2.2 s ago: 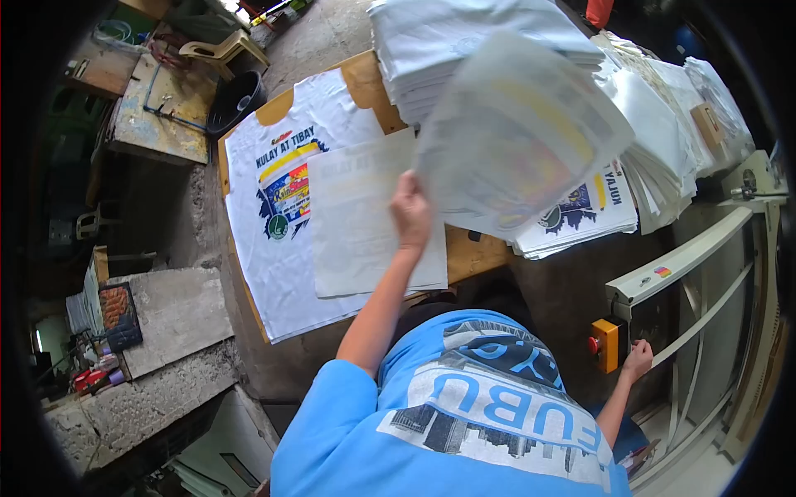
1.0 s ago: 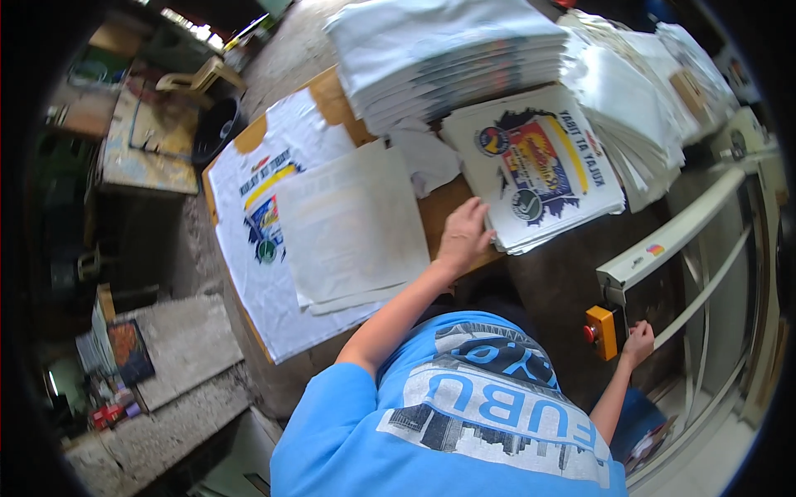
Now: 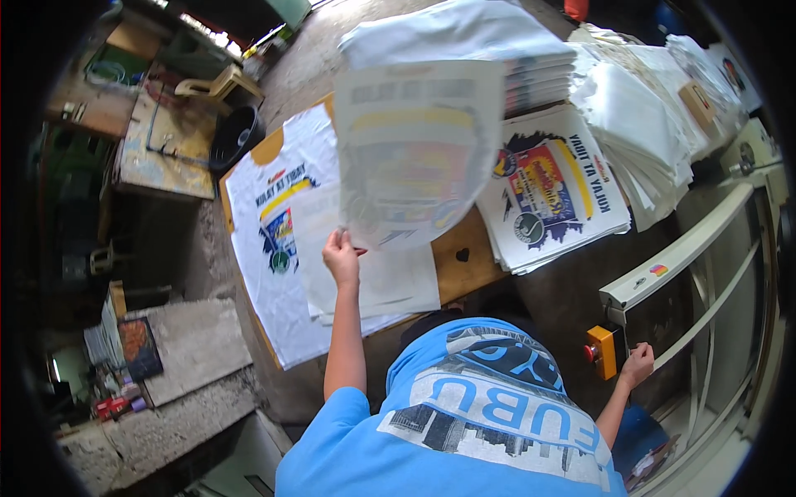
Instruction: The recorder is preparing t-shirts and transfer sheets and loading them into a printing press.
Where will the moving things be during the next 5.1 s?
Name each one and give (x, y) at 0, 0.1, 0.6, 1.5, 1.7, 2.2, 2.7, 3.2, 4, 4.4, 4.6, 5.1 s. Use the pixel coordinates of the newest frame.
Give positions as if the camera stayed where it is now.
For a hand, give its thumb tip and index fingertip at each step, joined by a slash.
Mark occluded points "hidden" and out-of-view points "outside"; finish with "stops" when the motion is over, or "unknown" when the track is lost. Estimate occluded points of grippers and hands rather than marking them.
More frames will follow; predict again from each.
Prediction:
printed transfer sheet: (417, 152) (372, 185) (348, 252) (353, 247) (353, 247) (353, 247) (353, 247) (353, 247) hidden hidden hidden hidden
printed transfer sheet: (550, 186) (550, 186) (550, 186) (548, 192) (564, 208) (510, 148) (540, 194) (542, 162) (332, 250) (346, 255) (346, 255) (340, 245)
left hand: (347, 233)/(347, 229) (329, 267)/(327, 263) (312, 316)/(313, 316) (531, 266)/(533, 240) (537, 260)/(538, 254) (446, 198)/(450, 195) (542, 254)/(540, 252) (443, 163)/(450, 168) (291, 306)/(298, 312) (315, 312)/(301, 311) (384, 320)/(375, 294) (383, 318)/(381, 277)

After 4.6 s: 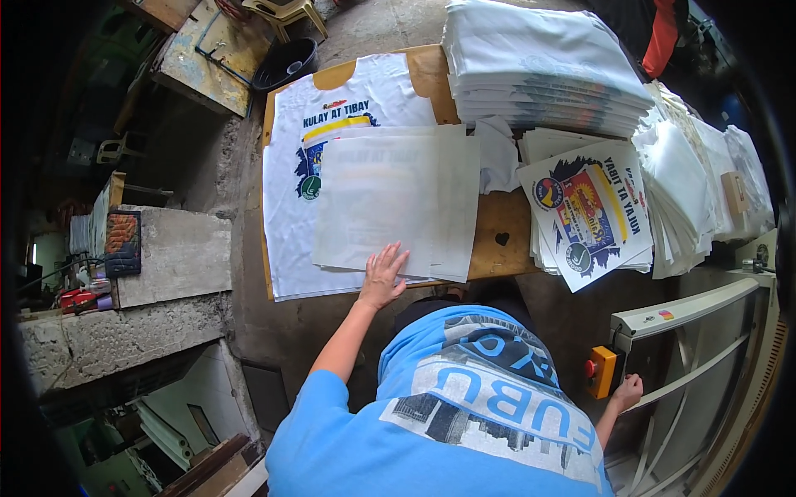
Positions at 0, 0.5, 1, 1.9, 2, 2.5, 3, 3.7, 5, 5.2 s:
printed transfer sheet: (383, 203) (381, 191) (393, 191) (590, 193) (597, 199) (593, 209) stops
crumpled white rag: (498, 157) (498, 157) (498, 157) (498, 157) (498, 157) (497, 156) (503, 235) (507, 163) hidden hidden
left hand: (400, 279)/(402, 249) (399, 277)/(411, 235) (387, 247)/(400, 231) (613, 256)/(615, 248) (621, 264)/(619, 249) (493, 180)/(494, 153) (489, 253)/(498, 237) (503, 193)/(494, 161) (562, 369)/(571, 365) (542, 363)/(549, 361)
right hand: (636, 375)/(629, 377) (635, 376)/(628, 378) (635, 376)/(627, 378) (634, 379)/(625, 384) (633, 380)/(625, 384) (634, 378)/(625, 384) (638, 375)/(630, 378) (632, 369)/(626, 371) outside (452, 485)/(450, 484)

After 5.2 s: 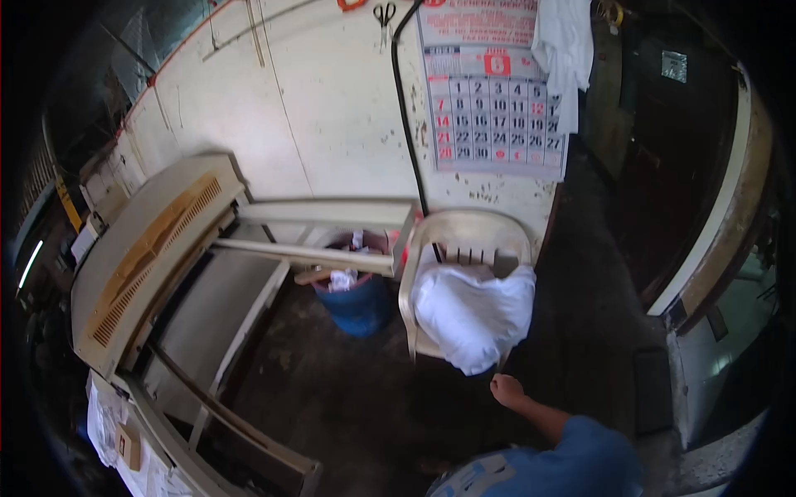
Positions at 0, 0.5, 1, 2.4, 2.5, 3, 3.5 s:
left hand: (372, 476)/(364, 470) outside (461, 486)/(456, 490) (479, 435)/(476, 435) (481, 433)/(479, 433) (509, 454)/(506, 455) (550, 464)/(546, 465)
right hand: (492, 388)/(494, 385) (496, 411)/(496, 410) (509, 342)/(509, 339) (520, 317)/(522, 306) (508, 318)/(507, 306) (461, 325)/(451, 316) (451, 384)/(439, 386)

